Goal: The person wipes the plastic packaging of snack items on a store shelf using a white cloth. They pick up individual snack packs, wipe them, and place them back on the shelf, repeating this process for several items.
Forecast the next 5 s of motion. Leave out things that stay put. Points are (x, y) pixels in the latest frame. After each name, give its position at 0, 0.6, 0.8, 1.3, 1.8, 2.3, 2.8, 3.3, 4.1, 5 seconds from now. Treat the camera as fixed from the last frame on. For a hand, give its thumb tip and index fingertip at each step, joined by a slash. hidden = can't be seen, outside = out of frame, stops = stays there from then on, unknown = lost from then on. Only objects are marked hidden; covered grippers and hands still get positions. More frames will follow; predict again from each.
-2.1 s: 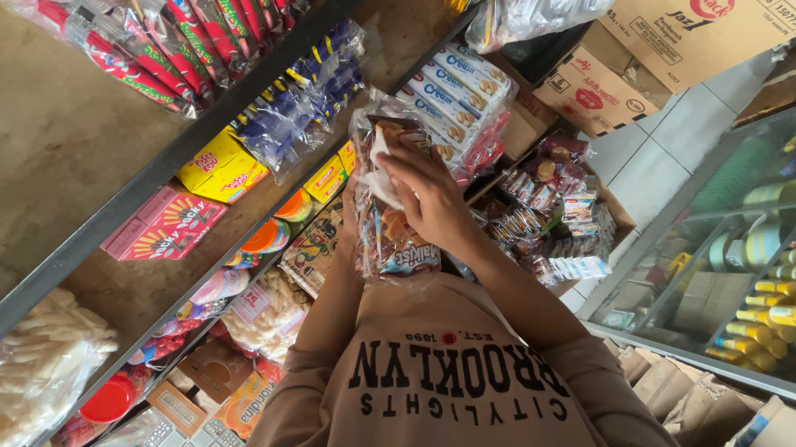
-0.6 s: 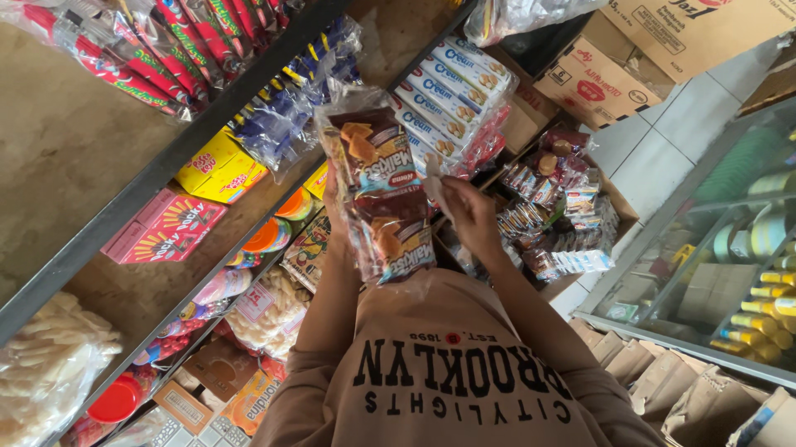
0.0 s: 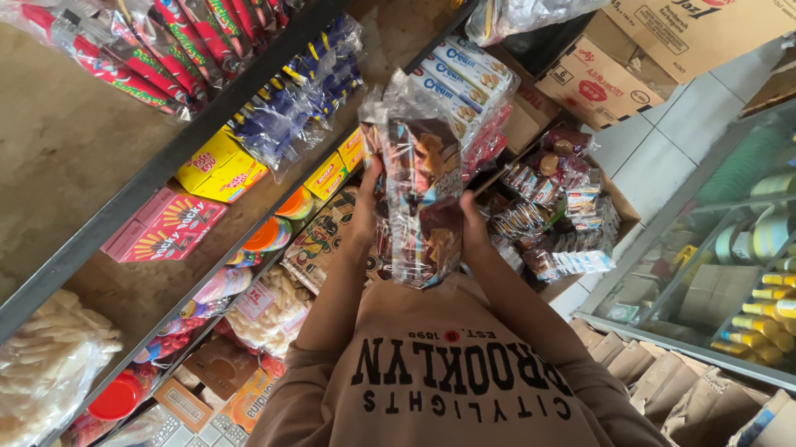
large brown Malkist cracker multipack: (417, 192) (392, 168) (387, 169) (381, 183) (379, 190) (396, 209) (409, 211) (378, 208) (370, 207) (323, 195)
white cloth: (427, 183) (425, 190) (418, 180) (421, 221) (416, 199) (392, 158) (440, 134) (396, 160) (410, 200) (349, 149)
left hand: (373, 161)/(403, 158) (404, 184)/(370, 152) (402, 186)/(359, 154) (361, 176)/(340, 153) (358, 181)/(343, 161) (378, 195)/(353, 165) (378, 191)/(401, 184) (343, 177)/(373, 167) (327, 192)/(361, 172) (277, 188)/(308, 163)
right hand: (471, 190)/(433, 203) (398, 208)/(424, 158) (390, 223)/(414, 172) (417, 243)/(406, 227) (418, 217)/(418, 193) (398, 190)/(394, 151) (437, 144)/(426, 138) (394, 205)/(394, 160) (426, 214)/(416, 198) (373, 176)/(355, 131)

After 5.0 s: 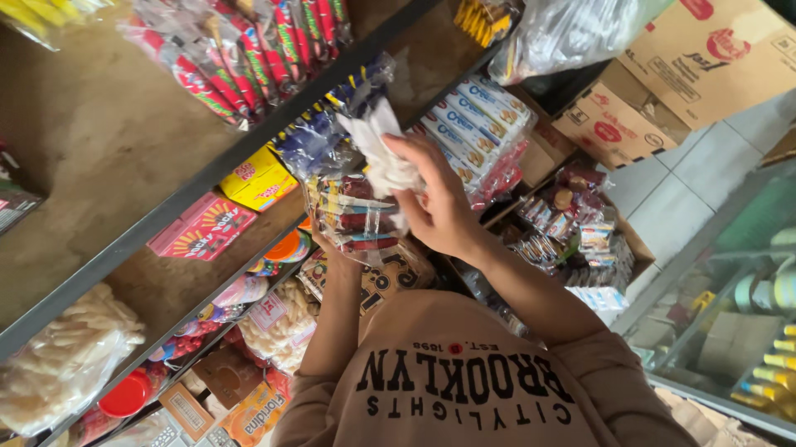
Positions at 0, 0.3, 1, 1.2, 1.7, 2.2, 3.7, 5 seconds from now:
large brown Malkist cracker multipack: (356, 215) (347, 226) (336, 221) (340, 223) (348, 218) (328, 184) (542, 9) outside
white cloth: (383, 151) (228, 103) (143, 101) (120, 119) (142, 152) stops
left hand: (315, 204)/(345, 185) (302, 208)/(328, 187) (289, 213)/(310, 184) (291, 209)/(311, 181) (298, 208)/(321, 171) (300, 197)/(331, 161) outside outside
right hand: (402, 188)/(391, 144) (282, 151)/(285, 137) (203, 184)/(170, 137) (210, 199)/(154, 144) (261, 187)/(227, 129) (335, 194)/(354, 133) (540, 94)/(576, 58) outside

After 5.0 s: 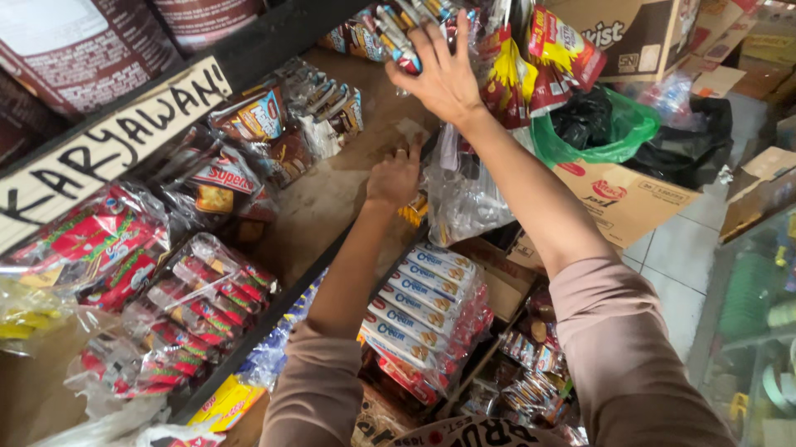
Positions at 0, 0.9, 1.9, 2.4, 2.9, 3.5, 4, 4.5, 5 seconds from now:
large brown Malkist cracker multipack: (410, 27) (432, 7) (434, 8) (438, 12) (437, 50) hidden hidden hidden hidden
left hand: (414, 174)/(415, 131) (406, 154)/(414, 116) (406, 153)/(413, 119) (404, 174)/(413, 129) (411, 180)/(411, 173) (443, 282)/(450, 260) (488, 446)/(492, 426) outside outside
right hand: (412, 71)/(394, 64) outside outside (382, 22)/(383, 3) (410, 145)/(405, 124) (457, 254)/(449, 246) (492, 419)/(488, 411) outside outside

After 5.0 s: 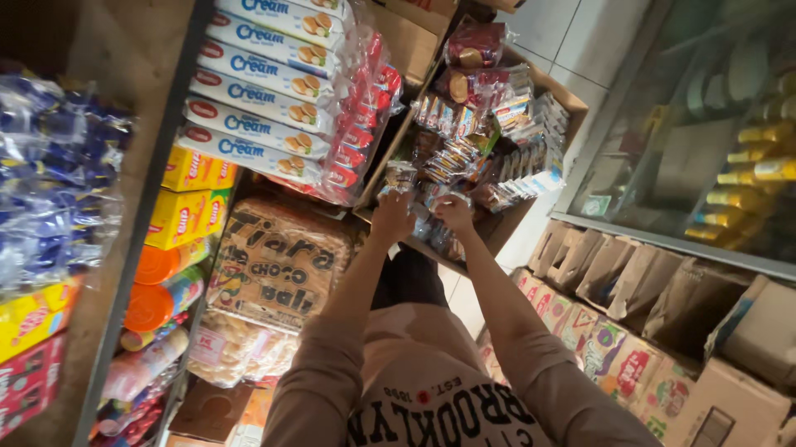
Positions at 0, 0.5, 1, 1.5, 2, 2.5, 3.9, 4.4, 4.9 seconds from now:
small brown cracker multipack: (453, 159) (453, 159) (453, 159) (458, 147) (452, 179) (412, 180) (298, 148) (274, 143) (267, 167)
left hand: (414, 217)/(410, 196) (432, 197)/(422, 179) (434, 196)/(421, 181) (435, 194)/(424, 179) (439, 198)/(428, 181) (383, 188)/(376, 187) (207, 224)/(235, 209) (180, 218)/(218, 198) (140, 256)/(173, 227)
right hand: (434, 201)/(430, 193) (440, 169)/(452, 161) (439, 134)/(442, 140) (458, 146)/(455, 149) (460, 175)/(458, 178) (424, 193)/(422, 197) (253, 192)/(275, 195) (107, 202)/(88, 182) outside

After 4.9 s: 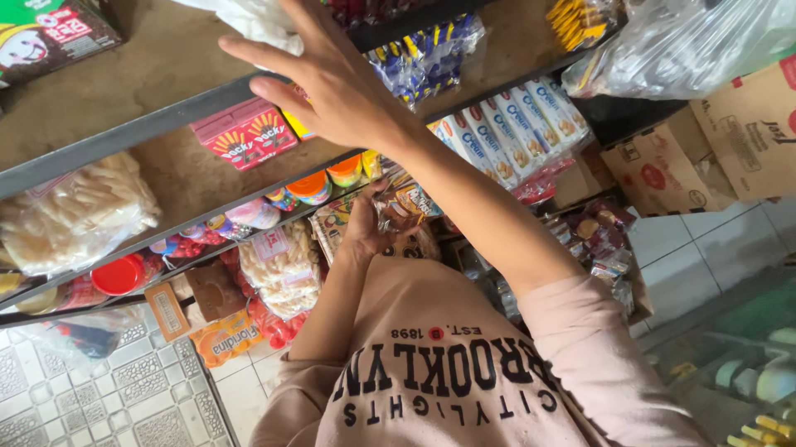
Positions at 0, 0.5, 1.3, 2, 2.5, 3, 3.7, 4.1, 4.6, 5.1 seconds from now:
white cloth: (259, 19) (331, 65) (415, 119) (402, 104) (388, 111) (391, 86) (346, 100) (364, 135) (334, 165) (326, 150)
small brown cracker multipack: (405, 201) (389, 189) (398, 164) (380, 120) (383, 106) (385, 115) (333, 131) (317, 132) stops
left hand: (383, 182)/(401, 185) (367, 177)/(390, 179) (390, 178)/(394, 175) (388, 155)/(359, 107) (394, 150)/(375, 103) (398, 154)/(380, 109) (343, 154)/(311, 116) (297, 142)/(323, 128) (294, 155)/(322, 139) (298, 162)/(325, 147)

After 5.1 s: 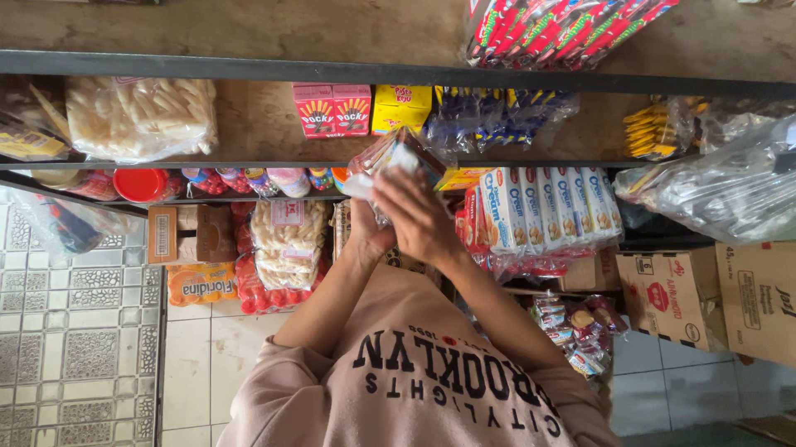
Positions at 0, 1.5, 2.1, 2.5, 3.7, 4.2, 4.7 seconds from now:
white cloth: (383, 171) (423, 163) (425, 172) (382, 197) (441, 254) (449, 246) (413, 212)
small brown cracker multipack: (396, 161) (391, 180) (396, 181) (409, 175) (435, 194) (431, 190) (395, 190)
left hand: (367, 176)/(397, 173) (372, 181)/(405, 178) (375, 184)/(407, 183) (375, 190)/(402, 186) (415, 211)/(421, 197) (401, 193)/(400, 169) (355, 175)/(391, 174)
right hand: (396, 208)/(381, 190) (425, 195)/(414, 173) (423, 207)/(411, 187) (394, 225)/(377, 209) (468, 199)/(445, 189) (467, 194)/(456, 176) (407, 248)/(398, 223)

